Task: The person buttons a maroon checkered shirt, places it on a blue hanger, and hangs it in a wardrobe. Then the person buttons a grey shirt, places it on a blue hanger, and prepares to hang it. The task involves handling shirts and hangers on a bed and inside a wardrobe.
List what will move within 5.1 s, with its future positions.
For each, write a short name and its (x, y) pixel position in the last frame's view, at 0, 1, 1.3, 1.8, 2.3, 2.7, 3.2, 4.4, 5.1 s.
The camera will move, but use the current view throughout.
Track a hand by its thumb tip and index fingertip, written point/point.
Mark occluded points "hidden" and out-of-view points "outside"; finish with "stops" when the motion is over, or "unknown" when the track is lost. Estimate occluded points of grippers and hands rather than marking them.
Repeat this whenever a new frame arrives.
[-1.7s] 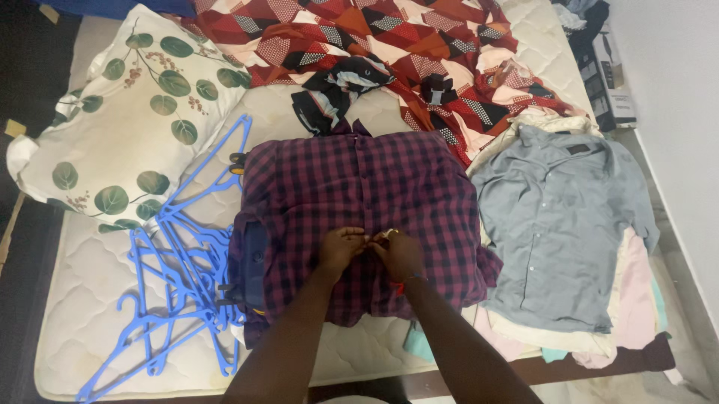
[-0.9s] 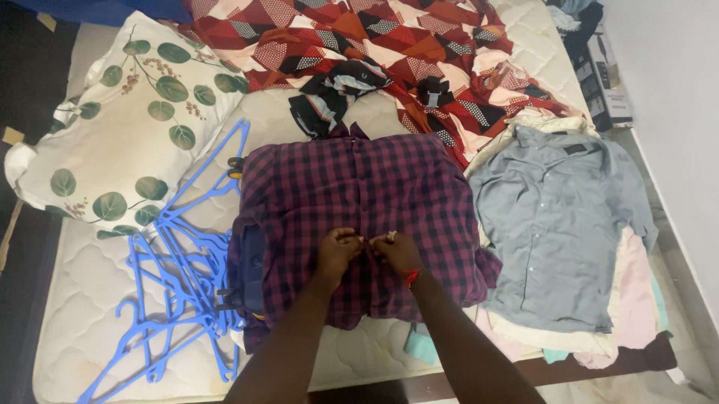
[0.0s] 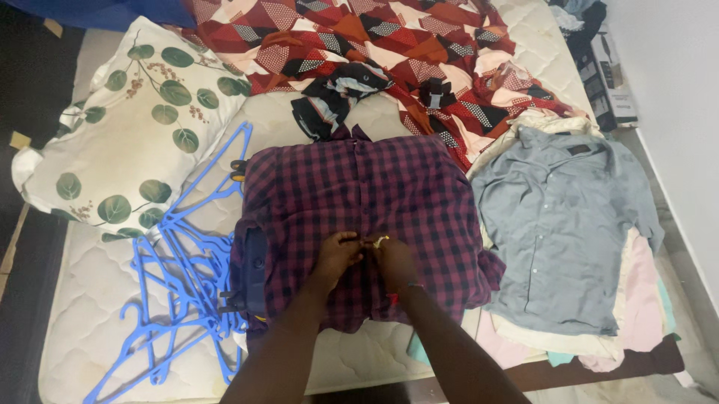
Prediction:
left hand: (358, 242)/(357, 235) (313, 238)/(299, 206) (316, 222)/(303, 191) (362, 238)/(361, 228) (367, 254)/(368, 244) (360, 260)/(359, 251) (359, 260)/(361, 252) (358, 258)/(361, 258) (351, 263)/(346, 250)
right hand: (370, 244)/(366, 239) (409, 234)/(418, 206) (405, 204)/(414, 179) (376, 237)/(381, 232) (369, 237)/(378, 235) (367, 251)/(373, 248) (370, 255)/(374, 250) (364, 266)/(367, 261) (380, 267)/(379, 263)

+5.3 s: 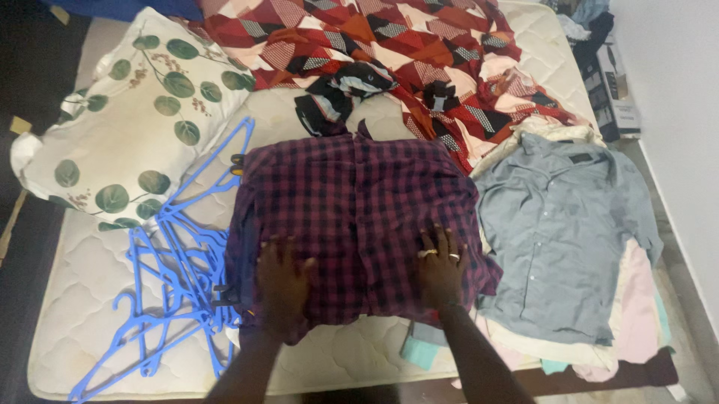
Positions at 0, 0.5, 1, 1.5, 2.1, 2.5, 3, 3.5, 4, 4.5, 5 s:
maroon checkered shirt: (358, 229) (351, 219) (347, 214) (351, 206) (354, 202) (354, 200) (356, 198) (354, 197) (347, 196) (345, 194) (338, 207)
left hand: (312, 260)/(289, 237) (290, 230)/(272, 198) (303, 216)/(304, 202) (347, 231)/(346, 225) (350, 229)/(352, 224) (350, 228)/(351, 225) (348, 225)/(353, 224) (349, 227)/(339, 215) (342, 226)/(328, 215) (344, 231)/(330, 206) (330, 283)/(323, 274)
right hand: (416, 255)/(422, 233) (402, 228)/(417, 205) (376, 210)/(385, 207) (364, 225)/(366, 220) (358, 223)/(360, 221) (359, 227)/(361, 221) (358, 232)/(357, 228) (360, 229)/(357, 223) (355, 223)/(353, 223) (365, 226)/(360, 208) (354, 276)/(357, 271)

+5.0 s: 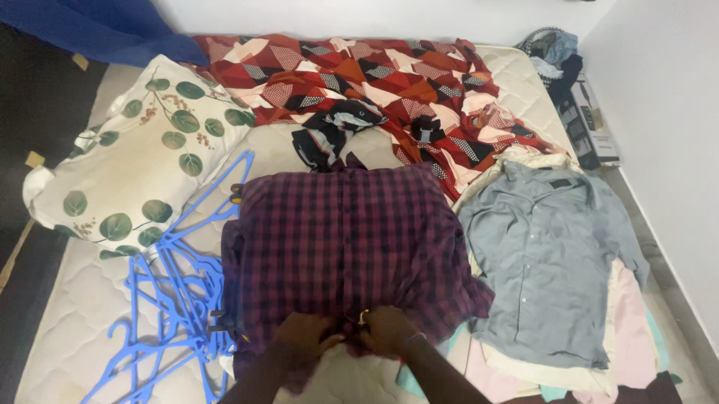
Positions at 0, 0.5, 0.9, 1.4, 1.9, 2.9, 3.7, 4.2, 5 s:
maroon checkered shirt: (351, 258) (348, 255) (348, 258) (349, 273) (348, 294) (355, 309) (362, 307) (364, 290) outside
blue plastic hanger: hidden hidden (343, 158) (341, 170) (340, 203) (352, 239) (364, 231) (342, 202) (41, 338)
left hand: (339, 338)/(332, 327) (338, 319)/(330, 258) (322, 327)/(321, 302) (327, 293)/(317, 254) (319, 338)/(309, 301) (326, 327)/(317, 289) (337, 277)/(326, 263) (314, 218)/(316, 200) outside
right hand: (363, 331)/(367, 326) (365, 286)/(365, 256) (372, 320)/(365, 304) (358, 288)/(361, 258) (358, 335)/(362, 303) (381, 328)/(387, 298) (370, 241)/(374, 226) (348, 210)/(350, 191) (56, 344)/(20, 308)

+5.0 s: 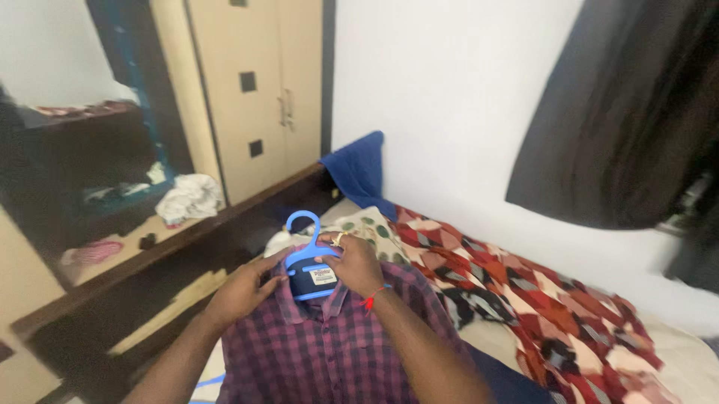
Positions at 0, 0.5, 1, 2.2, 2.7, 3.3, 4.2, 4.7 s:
maroon checkered shirt: (331, 342) (196, 342) outside outside outside outside outside outside
blue plastic hanger: (311, 255) (171, 249) outside outside outside outside outside outside
left hand: (284, 279)/(291, 248) (145, 277)/(152, 251) outside outside outside outside outside outside
right hand: (317, 258)/(319, 238) (176, 253)/(175, 234) outside outside outside outside outside outside

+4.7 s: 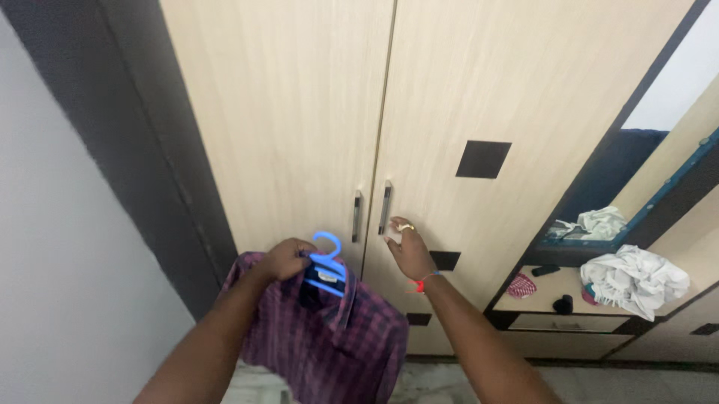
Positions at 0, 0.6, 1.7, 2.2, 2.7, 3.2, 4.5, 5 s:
maroon checkered shirt: (320, 334) (332, 313) (359, 360) outside (332, 384) (319, 347) (390, 326) (363, 321)
blue plastic hanger: (326, 265) (332, 248) (377, 292) (377, 325) (314, 303) (315, 282) (410, 269) (374, 259)
wooden wardrobe door with black squares: (489, 157) (502, 155) (477, 216) (534, 234) stops
left hand: (310, 257)/(318, 254) (316, 245)/(332, 238) (364, 285)/(376, 285) (361, 315)/(378, 311) (295, 301)/(310, 293) (296, 272)/(310, 271) (402, 256)/(410, 260) (341, 234)/(348, 251)
right hand: (385, 233)/(390, 222) (383, 214)/(371, 223) (398, 330)/(425, 346) (380, 377)/(402, 357) (352, 358)/(360, 329) (355, 295)/(359, 294) (437, 307)/(437, 298) (408, 282)/(406, 274)

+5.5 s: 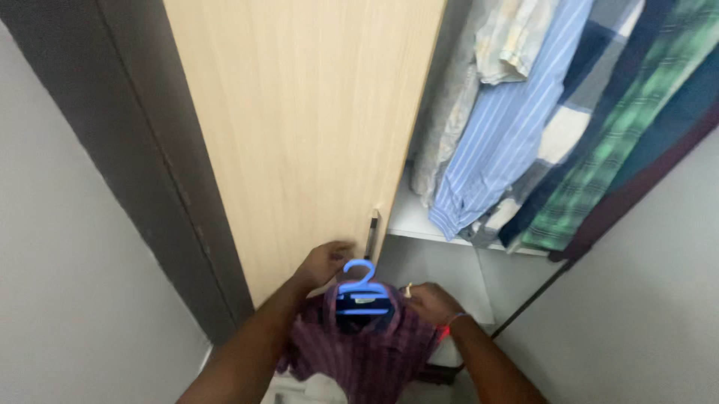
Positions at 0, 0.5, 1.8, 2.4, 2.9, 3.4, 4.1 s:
maroon checkered shirt: (359, 350) (360, 299) (361, 303) (339, 362) outside outside outside
blue plastic hanger: (362, 290) (350, 245) (346, 253) (333, 312) (255, 388) outside (38, 403)
plain wooden wardrobe door: (303, 135) (302, 111) (303, 106) (288, 150) (181, 178) (39, 159) outside
left hand: (349, 252)/(352, 238) (355, 225)/(359, 222) (341, 241)/(347, 238) (328, 300)/(322, 285) (241, 370)/(204, 341) (106, 383)/(69, 375) outside
right hand: (401, 289)/(392, 289) (392, 254)/(394, 250) (389, 256)/(384, 251) (378, 301)/(369, 296) (317, 360)/(311, 354) (220, 379)/(203, 377) (149, 356)/(129, 354)

